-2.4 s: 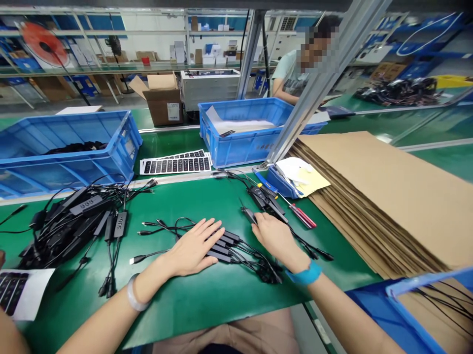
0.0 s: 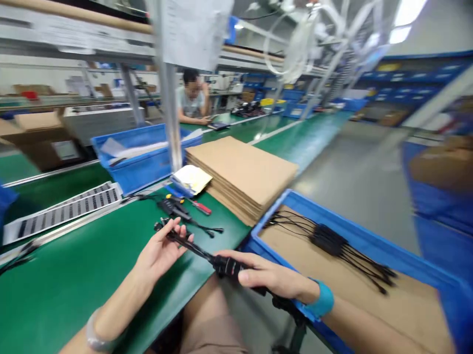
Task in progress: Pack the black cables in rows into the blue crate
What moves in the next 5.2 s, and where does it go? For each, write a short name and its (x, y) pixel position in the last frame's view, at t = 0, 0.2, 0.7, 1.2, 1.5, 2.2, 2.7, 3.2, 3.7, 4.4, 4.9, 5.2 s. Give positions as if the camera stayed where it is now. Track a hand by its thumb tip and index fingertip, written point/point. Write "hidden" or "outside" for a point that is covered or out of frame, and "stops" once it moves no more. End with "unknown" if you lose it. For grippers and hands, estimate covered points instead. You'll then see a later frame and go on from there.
bundle of black cables: (236, 270) (281, 276) (312, 262) (320, 250) hidden hidden hidden hidden hidden hidden (324, 255) (324, 255)
bundle of black cables: (174, 209) (174, 209) (174, 209) (174, 209) (176, 211) (147, 242) (144, 246) (141, 253) (141, 255) (134, 254) (179, 246) (242, 264)
left hand: (171, 222)/(179, 220) (228, 217)/(228, 210) (295, 265)/(294, 254) (183, 237)/(187, 238) (161, 216)/(167, 207) (136, 258)/(144, 252) (135, 265)/(139, 258) (134, 264)/(137, 258) (133, 266)/(136, 249) (132, 266)/(126, 238) (150, 245)/(164, 250) (191, 223)/(197, 221)
right hand: (237, 279)/(215, 261) (295, 291)/(273, 248) (319, 265)/(322, 241) (298, 248)/(288, 235) (185, 220)/(186, 207) (151, 237)/(152, 235) (144, 244)/(143, 238) (145, 249)/(143, 243) (154, 230)/(151, 230) (138, 263)/(138, 240) (184, 233)/(172, 253) (247, 267)/(231, 257)

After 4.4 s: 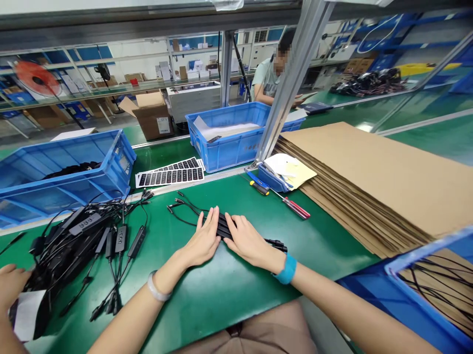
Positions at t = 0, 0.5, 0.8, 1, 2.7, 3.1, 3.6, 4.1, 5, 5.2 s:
bundle of black cables: (224, 227) (284, 240) (402, 307) outside hidden outside stops
single black cable with inline controller: (137, 242) (137, 242) hidden hidden (187, 237) (355, 278) outside outside outside outside
left hand: (220, 237)/(221, 210) (252, 227)/(257, 235) (295, 218)/(305, 219) (415, 251)/(410, 246) (191, 228)/(184, 220) (372, 256)/(346, 236) outside/(472, 282) (436, 282)/(434, 271) (377, 265)/(367, 253) (379, 266)/(369, 254)
right hand: (226, 236)/(224, 215) (286, 227)/(275, 244) (432, 321)/(369, 286) outside (348, 317)/(325, 296) (397, 325)/(370, 329) outside outside outside outside

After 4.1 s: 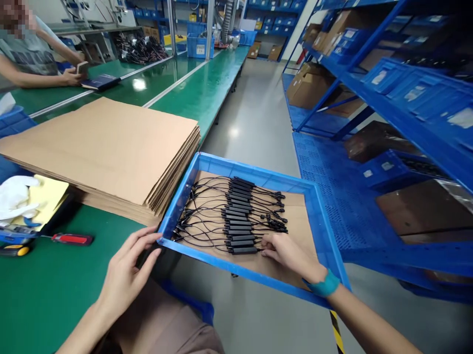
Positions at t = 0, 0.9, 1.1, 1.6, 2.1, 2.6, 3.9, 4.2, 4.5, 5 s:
left hand: (158, 251)/(162, 236) (142, 260)/(142, 247) (141, 260)/(143, 247) (142, 260)/(143, 248) (142, 261)/(143, 248) (141, 262)/(144, 249) (140, 262)/(145, 253) (89, 289)/(95, 271) outside unknown
right hand: (266, 248)/(267, 250) (268, 249)/(259, 249) (264, 240)/(255, 236) (260, 235)/(252, 228) (261, 224)/(253, 210) (260, 219)/(254, 213) (245, 205)/(241, 199) unknown

